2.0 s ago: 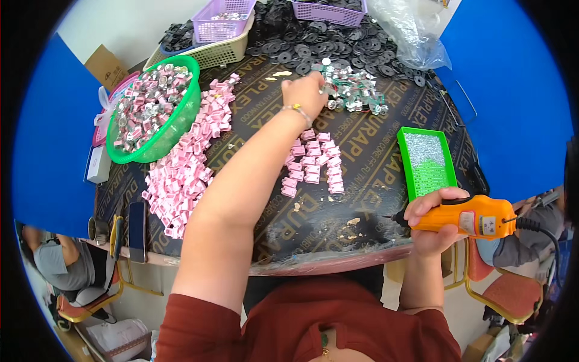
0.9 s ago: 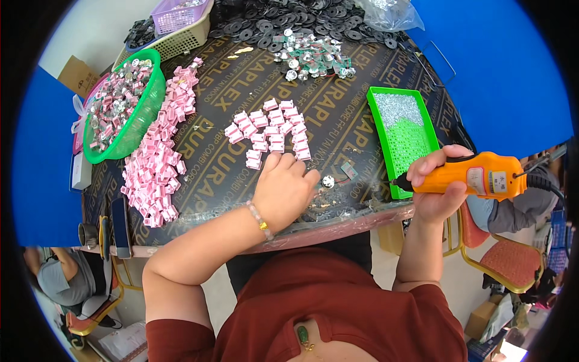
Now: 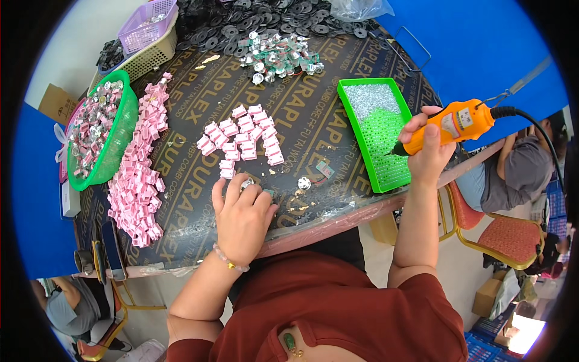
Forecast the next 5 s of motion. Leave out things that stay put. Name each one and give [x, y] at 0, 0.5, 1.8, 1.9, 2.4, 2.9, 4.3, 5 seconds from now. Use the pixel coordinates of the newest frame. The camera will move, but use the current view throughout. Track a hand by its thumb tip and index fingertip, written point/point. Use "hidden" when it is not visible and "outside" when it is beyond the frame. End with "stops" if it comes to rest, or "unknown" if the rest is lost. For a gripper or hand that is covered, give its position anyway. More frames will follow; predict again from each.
orange electric screwdriver: [450, 127] [464, 153] [357, 147] [320, 145] [288, 146] [281, 155] [442, 116] [312, 180]
small green circuit board with wired LED: [268, 193] [222, 176] [260, 197] [260, 197] [259, 197] [260, 195] [264, 198] [268, 198]
pink plastic housing: [227, 174] [232, 175] [260, 198] [262, 200] hidden hidden hidden hidden
left hand: [272, 208]/[266, 202] [221, 184]/[217, 171] [261, 204]/[259, 191] [261, 205]/[258, 193] [260, 205]/[256, 194] [260, 206]/[253, 193] [263, 207]/[259, 192] [267, 208]/[262, 193]
right hand: [428, 124]/[427, 110] [464, 156]/[451, 119] [348, 176]/[323, 118] [291, 181]/[278, 123] [260, 181]/[253, 136] [236, 193]/[247, 154] [422, 110]/[420, 102] [279, 226]/[268, 167]

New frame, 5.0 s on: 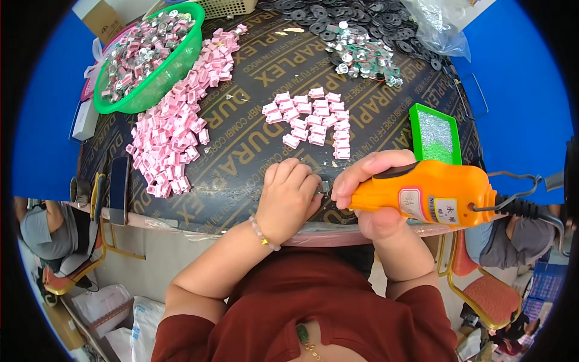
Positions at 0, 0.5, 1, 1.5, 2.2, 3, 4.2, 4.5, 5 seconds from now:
orange electric screwdriver: [423, 193] [409, 189] [407, 181] [492, 211] [495, 208] [491, 181] [475, 156] [460, 135] [440, 148]
small green circuit board with wired LED: [381, 179] [381, 179] [381, 179] [381, 179] hidden hidden hidden [315, 167] [316, 172]
left hand: [315, 198]/[317, 182] [318, 196]/[318, 182] [320, 194]/[317, 188] [224, 54]/[226, 42] [389, 192]/[385, 176] [336, 196]/[344, 187] [305, 168]/[311, 161] [306, 164]/[314, 156] [317, 178]/[317, 169]
right hand: [390, 226]/[371, 163] [362, 212]/[355, 163] [379, 209]/[356, 155] [493, 226]/[483, 182] [495, 220]/[487, 176] [481, 173]/[479, 160] [469, 175]/[446, 117] [439, 150]/[418, 98] [425, 163]/[403, 113]

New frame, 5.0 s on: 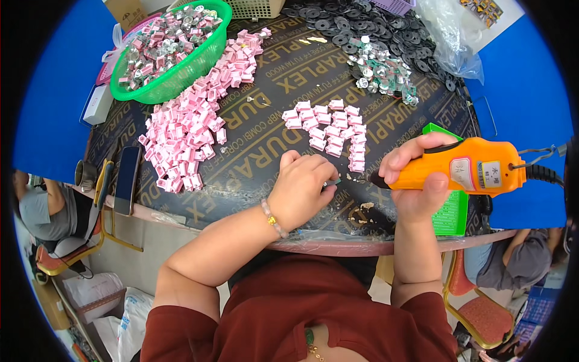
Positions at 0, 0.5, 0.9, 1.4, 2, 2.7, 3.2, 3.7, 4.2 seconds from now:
orange electric screwdriver: [455, 168] [444, 170] [429, 159] [424, 157] [420, 146] [497, 172] [509, 187] [440, 186] [429, 183]
small green circuit board with wired LED: [331, 182] [329, 179] [329, 179] [329, 179] [334, 178] [344, 186] [342, 187] [343, 188] hidden
right hand: [442, 181]/[424, 133] [427, 183]/[413, 133] [401, 174]/[393, 128] [398, 171]/[385, 131] [380, 160]/[369, 131] [489, 160]/[487, 156] [505, 177]/[500, 163] [411, 202]/[399, 155] [391, 202]/[379, 159]

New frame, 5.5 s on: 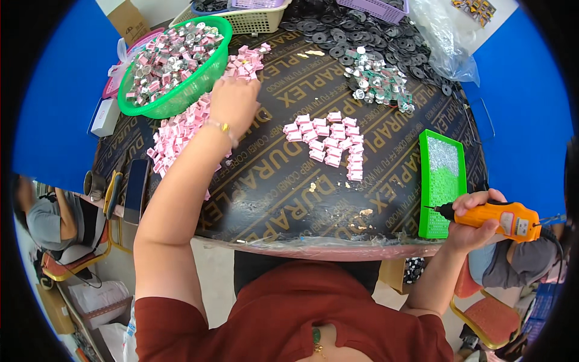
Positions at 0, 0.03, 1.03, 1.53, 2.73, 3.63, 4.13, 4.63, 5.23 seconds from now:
orange electric screwdriver: [496, 218] [497, 219] [506, 217] [507, 216] [497, 210] [447, 185] [439, 189] [437, 190] [425, 178]
small green circuit board with wired LED: hidden hidden hidden [319, 179] [349, 204] stops
left hand: [252, 97]/[252, 94] [266, 107]/[266, 103] [380, 90]/[382, 89] [287, 198]/[291, 196] [347, 216]/[344, 209] [345, 209]/[345, 199] stops
right hand: [498, 226]/[492, 188] [498, 227]/[493, 188] [505, 223]/[500, 191] [507, 220]/[503, 191] [493, 206]/[491, 189] [412, 197]/[413, 154] [419, 206]/[405, 160] [407, 205]/[402, 162] [387, 195]/[381, 166]

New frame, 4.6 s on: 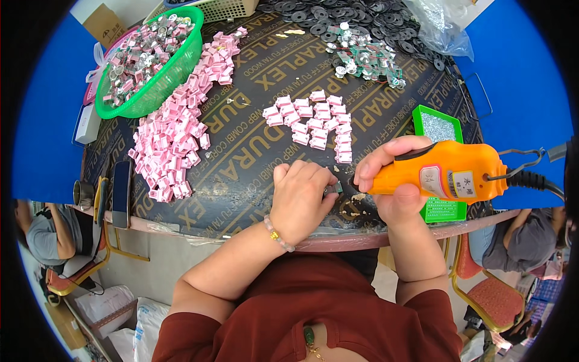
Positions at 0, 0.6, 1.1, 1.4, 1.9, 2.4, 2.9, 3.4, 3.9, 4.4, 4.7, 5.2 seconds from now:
orange electric screwdriver: [436, 173] [421, 159] [497, 162] [495, 157] [496, 159] [515, 195] [437, 197] [433, 197] [421, 187] [459, 208] [501, 210] [489, 208]
left hand: [331, 196]/[331, 185] [330, 195]/[332, 184] [332, 200]/[339, 186] [335, 202]/[342, 182] [331, 197]/[337, 184] [332, 198]/[338, 186] [333, 200]/[337, 185] [334, 200]/[337, 186] [334, 194]/[334, 188] [303, 177]/[298, 174] [170, 25]/[164, 11] [332, 38]/[335, 31]
right hand: [401, 192]/[393, 140] [376, 181]/[369, 146] [474, 161]/[464, 132] [482, 145]/[480, 139] [485, 148]/[482, 141] [512, 198]/[502, 162] [404, 223]/[387, 167] [398, 222]/[384, 168] [363, 205]/[366, 166] [458, 235]/[435, 163] [503, 227]/[494, 175] [485, 222]/[475, 176]

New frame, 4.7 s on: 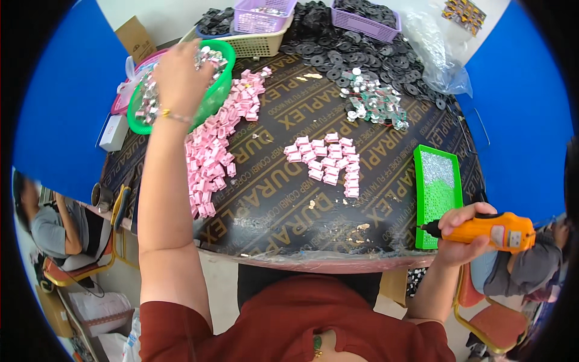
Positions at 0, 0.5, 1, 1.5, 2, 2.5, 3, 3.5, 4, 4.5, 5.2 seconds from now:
orange electric screwdriver: [487, 231] [476, 230] [487, 230] [498, 226] [492, 214] [498, 226] [467, 214] [431, 197] [430, 200] [428, 199] [413, 184]
small green circuit board with wired LED: hidden hidden [309, 223] [325, 230] [331, 224] [338, 219] [344, 213] stops
pink plastic housing: [351, 192] [351, 192] [351, 192] [351, 192] hidden hidden hidden hidden [336, 215] hidden hidden
left hand: [212, 61]/[207, 45] [347, 84]/[351, 77] [288, 219]/[300, 203] [326, 234]/[321, 227] [353, 200]/[354, 196] [346, 212]/[351, 205] [344, 220]/[345, 211] [345, 219]/[347, 208] [343, 221]/[345, 211] stops
right hand: [488, 245]/[481, 203] [471, 242]/[465, 205] [486, 241]/[481, 203] [495, 226]/[492, 203] [483, 206]/[483, 195] [493, 222]/[493, 203] [456, 228]/[447, 184] [412, 210]/[405, 169] [416, 217]/[404, 177] [406, 214]/[400, 172] [370, 198]/[373, 175]

